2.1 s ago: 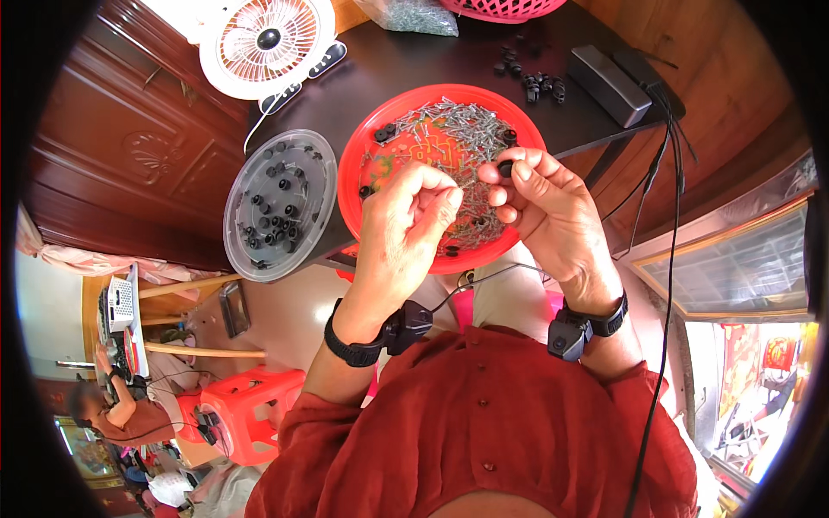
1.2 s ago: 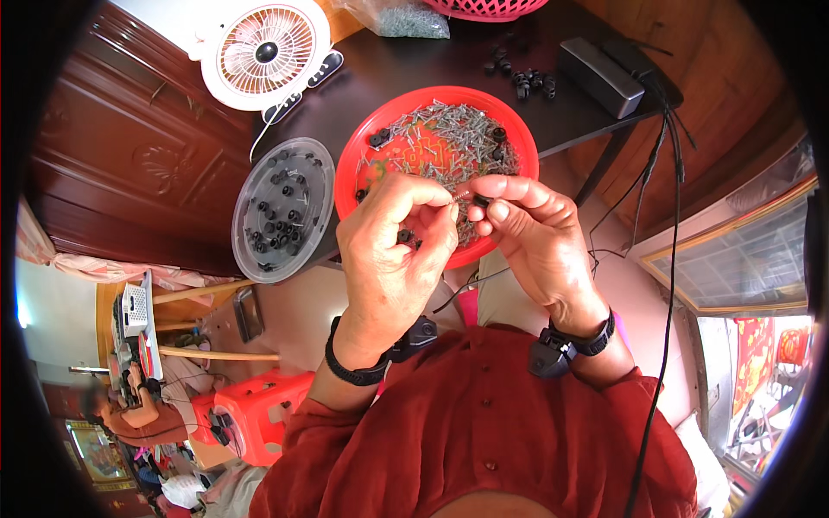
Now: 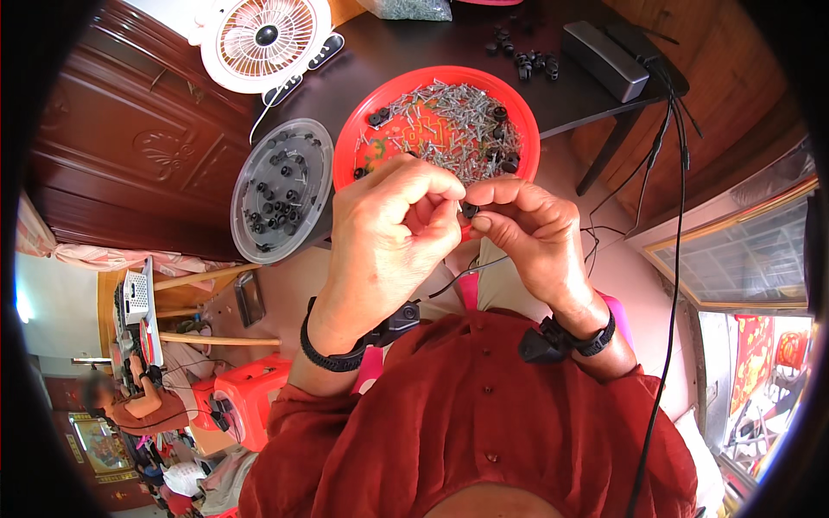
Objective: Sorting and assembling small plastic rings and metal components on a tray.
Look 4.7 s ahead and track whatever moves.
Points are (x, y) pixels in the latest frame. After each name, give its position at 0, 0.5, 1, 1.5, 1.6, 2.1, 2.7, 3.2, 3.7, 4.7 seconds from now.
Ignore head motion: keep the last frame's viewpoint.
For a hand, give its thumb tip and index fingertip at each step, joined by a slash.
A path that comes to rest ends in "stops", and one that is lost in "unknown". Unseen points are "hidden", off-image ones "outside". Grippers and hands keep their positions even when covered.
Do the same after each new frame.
small black plastic plug: (469, 210) (466, 213) (471, 214) (519, 190) (533, 187) (541, 188) (559, 143) (550, 144) (516, 180) (456, 224)
black plastic ring cap: (500, 114) (500, 114) (500, 114) (500, 114) (500, 114) (500, 114) (498, 111) (493, 141) (486, 178) (444, 223)
thin metal pin: (461, 203) (462, 207) (465, 210) (512, 183) (527, 179) (535, 180) (556, 133) (546, 136) (506, 174) hidden
left hand: (441, 205)/(453, 195) (447, 208)/(452, 196) (450, 213)/(455, 200) (373, 178)/(369, 159) (376, 195)/(373, 176) (393, 148)/(382, 116) (495, 123)/(502, 93) (481, 102)/(481, 99) (488, 194)/(493, 165) (435, 232)/(450, 205)
right hand: (478, 219)/(471, 198) (476, 223)/(469, 199) (483, 221)/(475, 200) (532, 196)/(523, 174) (549, 191)/(537, 174) (562, 187)/(549, 176) (574, 145)/(566, 135) (564, 145)/(557, 136) (530, 184)/(523, 164) (465, 234)/(466, 219)

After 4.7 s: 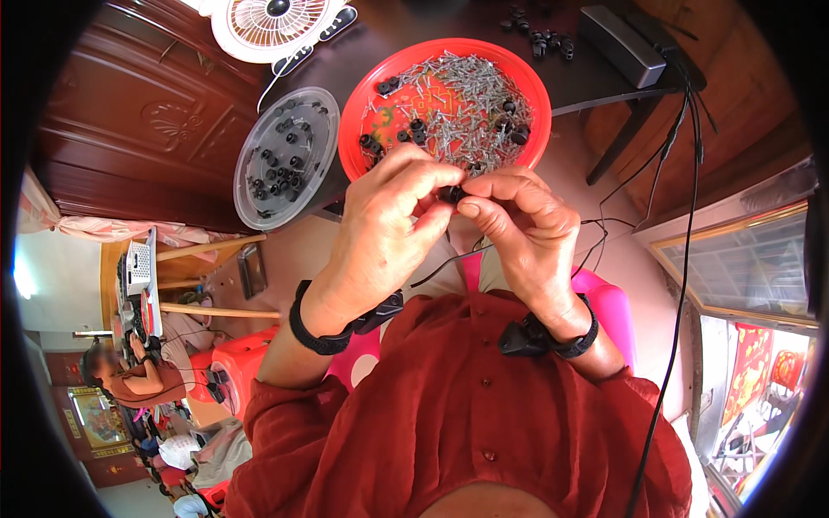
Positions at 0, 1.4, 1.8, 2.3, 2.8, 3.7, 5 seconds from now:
black plastic ring cap: (448, 194) (435, 180) (436, 186) (438, 182) (434, 188) (429, 181) (436, 194)
left hand: (438, 202)/(454, 174) (420, 186)/(433, 156) (422, 190)/(432, 162) (424, 190)/(434, 163) (409, 188)/(429, 167) (417, 194)/(425, 162) (427, 198)/(435, 176)

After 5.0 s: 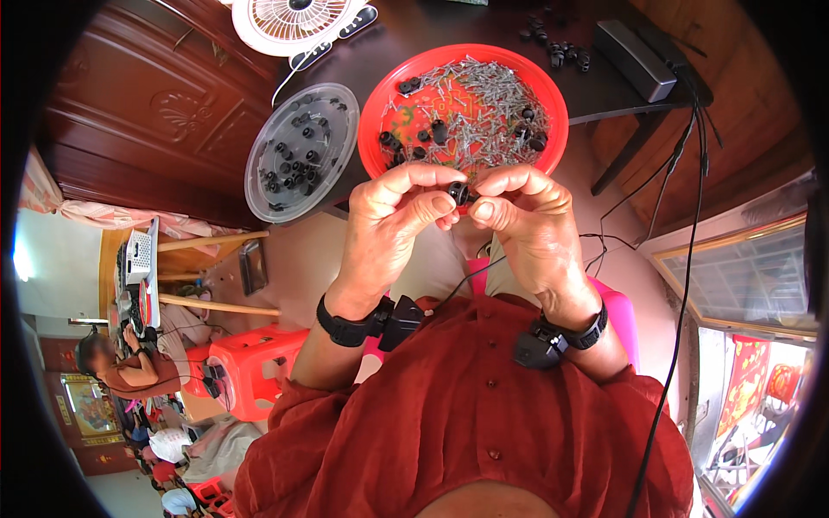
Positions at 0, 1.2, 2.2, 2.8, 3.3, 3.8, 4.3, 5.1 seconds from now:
small black plastic plug: (471, 197) (469, 183) (484, 173) (483, 191) (494, 219) (439, 247) hidden hidden
black plastic ring cap: (457, 193) (457, 183) (474, 170) (476, 189) (488, 217) hidden hidden hidden
left hand: (449, 196)/(457, 175) (446, 186)/(453, 166) (466, 175)/(474, 156) (469, 190)/(474, 172) (484, 225)/(484, 204) (435, 246)/(439, 246) (429, 208)/(434, 207) (428, 179)/(425, 155)
right hand: (479, 203)/(483, 186) (478, 188)/(474, 168) (498, 174)/(497, 164) (492, 189)/(496, 185) (499, 222)/(493, 193) (468, 282)/(458, 262) (463, 194)/(453, 178) (446, 157)/(448, 151)

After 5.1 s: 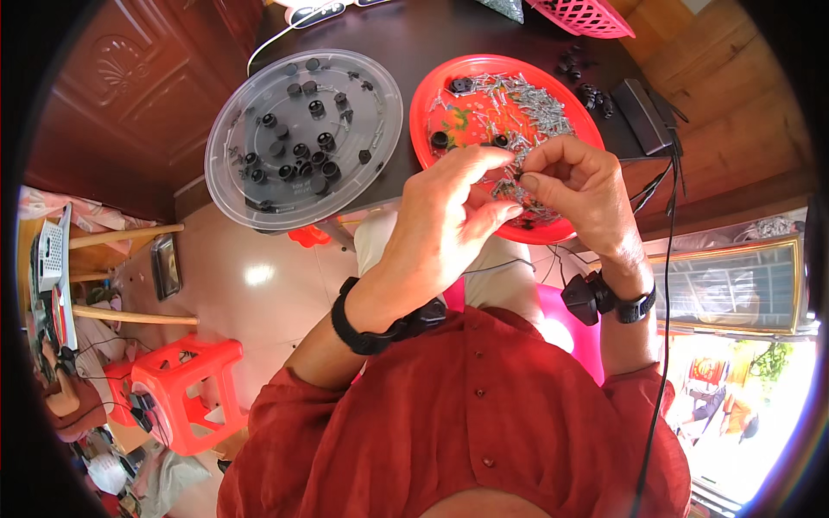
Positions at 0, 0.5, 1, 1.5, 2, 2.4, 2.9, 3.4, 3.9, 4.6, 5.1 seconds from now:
small black plastic plug: hidden hidden (515, 164) (521, 162) (526, 161) (531, 160) (530, 167) hidden hidden (506, 187) (521, 171)
thin metal pin: hidden hidden (535, 160) (555, 153) (555, 169) (584, 166) (548, 180) (544, 187) (532, 186) (513, 183) (527, 166)
black plastic ring cap: (586, 180) (586, 180) (586, 180) (586, 180) (586, 180) (586, 180) (586, 180) (586, 180) (586, 180) (585, 179) (562, 166)
left hand: (506, 201)/(510, 174) (492, 149)/(497, 137) (513, 163)/(523, 149) (541, 170)/(541, 163) (544, 178)/(541, 175) (530, 154)/(534, 148) (523, 172)/(532, 150) (526, 194)/(550, 177) (517, 226)/(530, 214) (499, 195)/(501, 172) (512, 168)/(523, 160)
right hand: (526, 180)/(527, 174) (532, 195)/(522, 186) (546, 166)/(545, 158) (566, 151)/(567, 142) (568, 158)/(572, 150) (602, 163)/(605, 154) (565, 187)/(570, 170) (552, 197)/(560, 183) (539, 218)/(547, 207) (586, 183)/(588, 166) (563, 159)/(561, 143)

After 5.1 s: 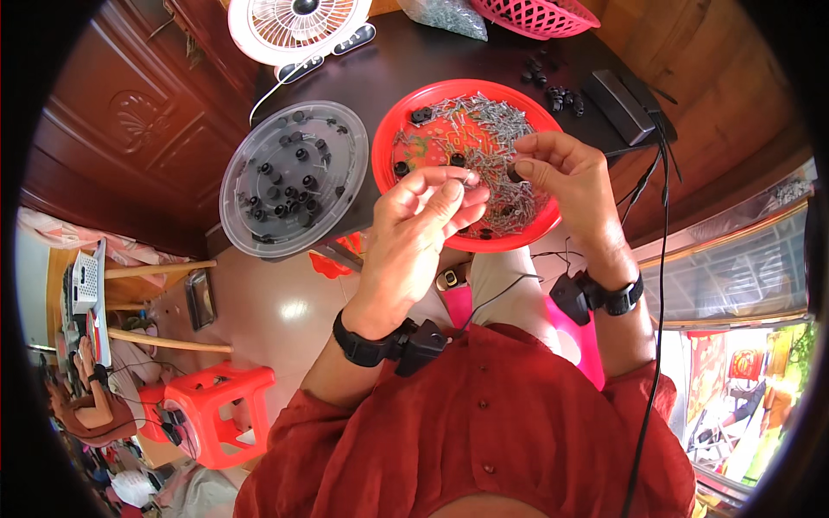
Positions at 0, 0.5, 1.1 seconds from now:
black plastic ring cap: (516, 172) (489, 185) (491, 185)
left hand: (454, 183)/(469, 174) (463, 179)/(480, 168) (470, 177)/(485, 166)
right hand: (521, 166)/(518, 151) (489, 193)/(498, 175) (496, 194)/(506, 185)

